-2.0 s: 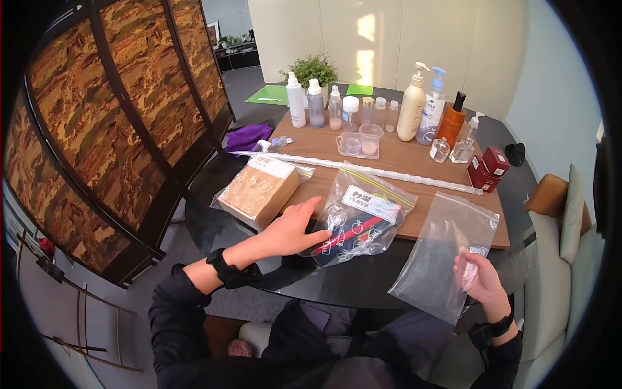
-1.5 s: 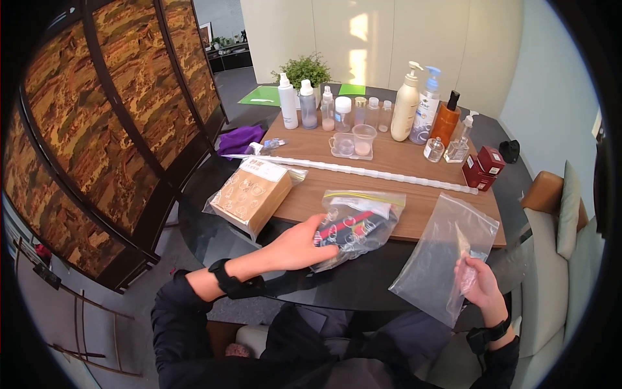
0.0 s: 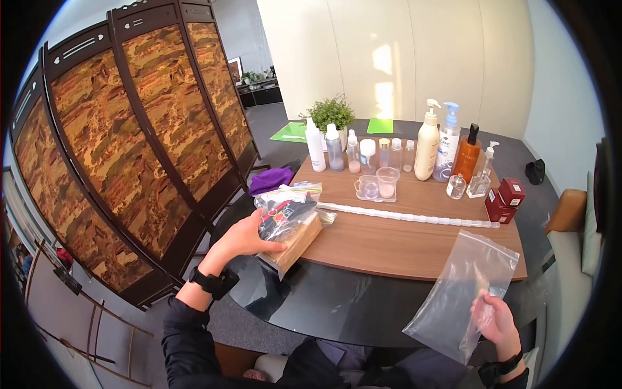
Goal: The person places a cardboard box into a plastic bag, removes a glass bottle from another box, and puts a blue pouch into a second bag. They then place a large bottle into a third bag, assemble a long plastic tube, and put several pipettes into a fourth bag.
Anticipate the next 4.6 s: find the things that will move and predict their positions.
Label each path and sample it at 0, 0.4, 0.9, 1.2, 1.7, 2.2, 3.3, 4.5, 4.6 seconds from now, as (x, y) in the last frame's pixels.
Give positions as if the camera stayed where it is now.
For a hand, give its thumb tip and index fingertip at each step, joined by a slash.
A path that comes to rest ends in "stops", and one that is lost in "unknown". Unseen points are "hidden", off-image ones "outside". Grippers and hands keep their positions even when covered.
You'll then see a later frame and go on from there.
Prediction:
empty clear plastic zip bag: (464, 295) (460, 298) (449, 309) (427, 326) (394, 233) (425, 278) (432, 318) (456, 292) (451, 300)
left hand: (283, 248)/(263, 210) (285, 239)/(274, 207) (360, 288)/(375, 253) (390, 297)/(405, 259) (303, 200)/(308, 188) (377, 296)/(382, 292) (377, 376)/(375, 372) (384, 335)/(399, 333) (384, 329)/(409, 317)
right hand: (487, 297)/(483, 294) (488, 297)/(481, 292) (470, 310)/(462, 309) (436, 343)/(432, 348) (469, 287)/(466, 271) (428, 321)/(421, 314) (390, 375)/(383, 371) (396, 351)/(410, 354) (375, 365)/(388, 364)

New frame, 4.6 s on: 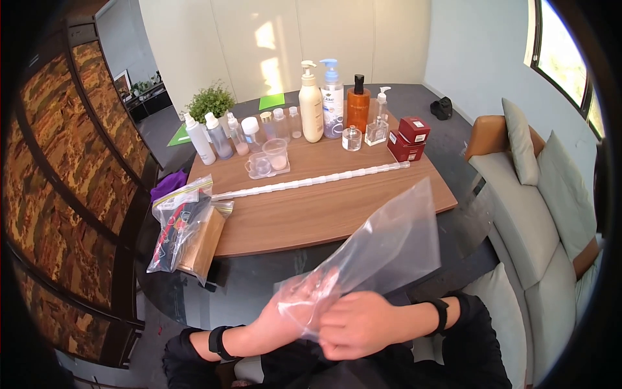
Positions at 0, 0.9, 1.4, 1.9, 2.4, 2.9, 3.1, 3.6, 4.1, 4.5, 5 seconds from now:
empty clear plastic zip bag: (374, 253) (284, 235) (313, 200) (328, 230) (334, 246) (326, 241) (329, 233) (323, 223) (293, 217) (288, 231) (278, 226)
left hand: (319, 302)/(337, 282) (319, 333)/(321, 288) (293, 293)/(301, 262) (259, 288)/(253, 264) (266, 285)/(263, 256) (272, 269)/(272, 243) (259, 269)/(266, 252) (251, 268)/(259, 242) (252, 280)/(239, 239) (251, 258)/(247, 221) (333, 271)/(344, 221)
right hand: (323, 342)/(335, 337) (330, 260)/(329, 265) (349, 229)/(342, 244) (370, 244)/(372, 260) (379, 253)/(384, 270) (375, 255)/(385, 268) (388, 245)/(396, 260) (392, 222)/(385, 231) (356, 215)/(354, 230) (357, 221)/(348, 227) (344, 216)/(349, 199)

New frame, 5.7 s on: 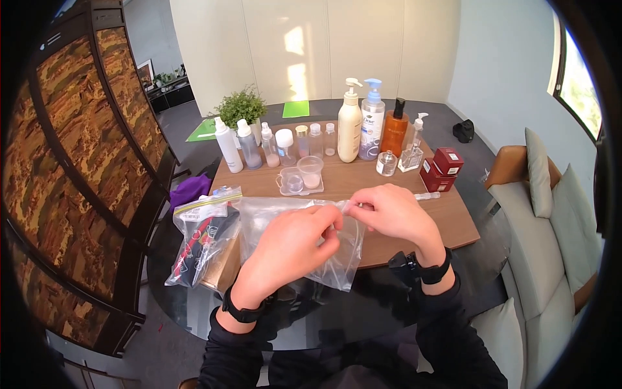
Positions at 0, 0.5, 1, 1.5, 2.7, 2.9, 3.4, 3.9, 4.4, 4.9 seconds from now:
empty clear plastic zip bag: (303, 238) (329, 251) (332, 250) (335, 221) (324, 221) (323, 225) (332, 218) (356, 229) (356, 222) (384, 161)
left hand: (331, 236)/(332, 226) (321, 219)/(328, 214) (328, 235)/(335, 225) (330, 250)/(334, 219) (326, 247)/(331, 211) (311, 244)/(323, 215) (326, 225)/(336, 219) (344, 247)/(347, 237) (345, 247)/(347, 236) (314, 182)/(305, 176)
right hand: (353, 208)/(356, 212) (360, 236)/(367, 236) (363, 233)/(373, 233) (377, 199)/(376, 199) (382, 183)/(374, 170) (373, 196)/(368, 182) (370, 207)/(366, 184) (380, 209)/(372, 189) (383, 205)/(372, 190) (473, 143)/(465, 130)

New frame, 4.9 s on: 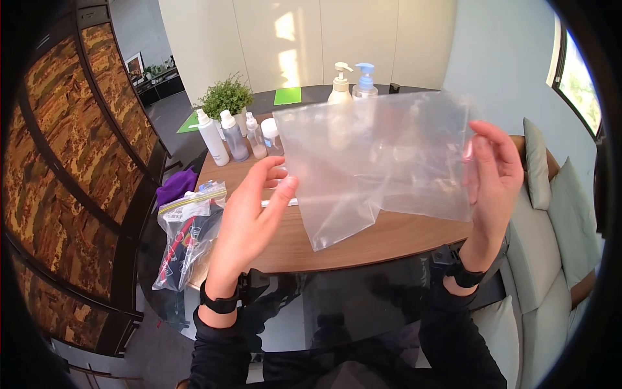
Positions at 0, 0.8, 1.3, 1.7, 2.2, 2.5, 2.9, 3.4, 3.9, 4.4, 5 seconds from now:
empty clear plastic zip bag: (374, 160) (365, 169) (386, 195) (328, 232) (321, 269) (334, 267) (341, 254) stops
yellow-strip zip bag with blue pouch: (187, 236) (187, 236) (187, 236) (187, 236) (187, 236) (187, 236) (187, 236) (192, 225) (248, 249) (354, 290) (361, 306)
left hand: (295, 181)/(287, 173) (245, 165)/(252, 163) (259, 174)/(262, 171) (261, 226)/(241, 173) (273, 271)/(268, 229) (291, 293)/(294, 253) (236, 275)/(225, 231) (192, 261)/(177, 220) (231, 297)/(222, 264) (319, 343)/(340, 330) (352, 283)/(371, 274)
right hand: (479, 138)/(470, 123) (479, 155)/(477, 138) (490, 166)/(483, 149) (398, 212)/(386, 200) (387, 213)/(380, 198) (395, 224)/(388, 206) (417, 210)/(415, 190) (397, 260)/(392, 241) (359, 298)/(352, 259) (381, 291)/(366, 265) (385, 305)/(374, 271)

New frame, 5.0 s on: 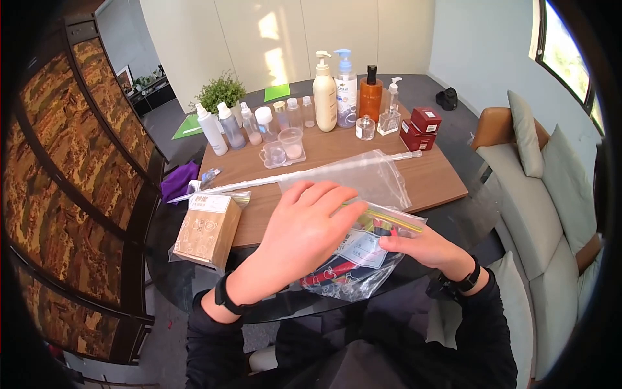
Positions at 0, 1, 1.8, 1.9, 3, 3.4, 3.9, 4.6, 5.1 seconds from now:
yellow-strip zip bag with blue pouch: (358, 251) (355, 263) (360, 268) (361, 268) (367, 260) (361, 262) (353, 259) (344, 256) (348, 237)
left hand: (344, 219)/(359, 206) (353, 224)/(360, 217) (366, 250)/(376, 239) (368, 252)/(377, 241) (339, 289)/(319, 191) (312, 291)/(322, 254) (309, 277)/(313, 245) (316, 260)/(314, 240) (303, 243)/(303, 232)
right hand: (378, 242)/(365, 218) (395, 233)/(370, 227) (394, 235)/(367, 226) (388, 242)/(367, 229) (399, 224)/(393, 219) (401, 231)/(401, 245) (388, 272)/(379, 235) (383, 264)/(382, 246) (407, 237)/(392, 190)

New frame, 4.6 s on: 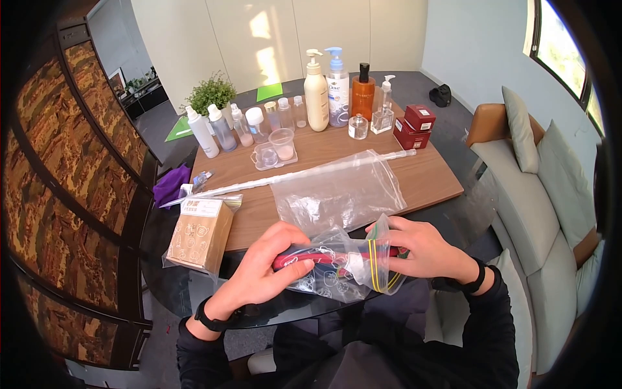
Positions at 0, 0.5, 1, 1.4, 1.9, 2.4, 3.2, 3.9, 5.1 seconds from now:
yellow-strip zip bag with blue pouch: (338, 261) (341, 243) (344, 224) (326, 231) (337, 224) (345, 224) (343, 227) (344, 244) (338, 251)
left hand: (309, 266)/(307, 246) (295, 250)/(295, 238) (317, 281)/(309, 229) (299, 248)/(288, 205) (291, 250)/(288, 239) (301, 254)/(295, 252) (299, 255)/(294, 252) (303, 257)/(297, 250) (320, 248)/(314, 244)
right hand: (378, 267)/(377, 249) (403, 241)/(386, 192) (393, 194)/(377, 186) (364, 200)/(346, 192) (374, 195)/(356, 187) (383, 181)/(363, 176) (377, 190)/(366, 188) (368, 226)/(360, 213) (345, 236)/(337, 229)

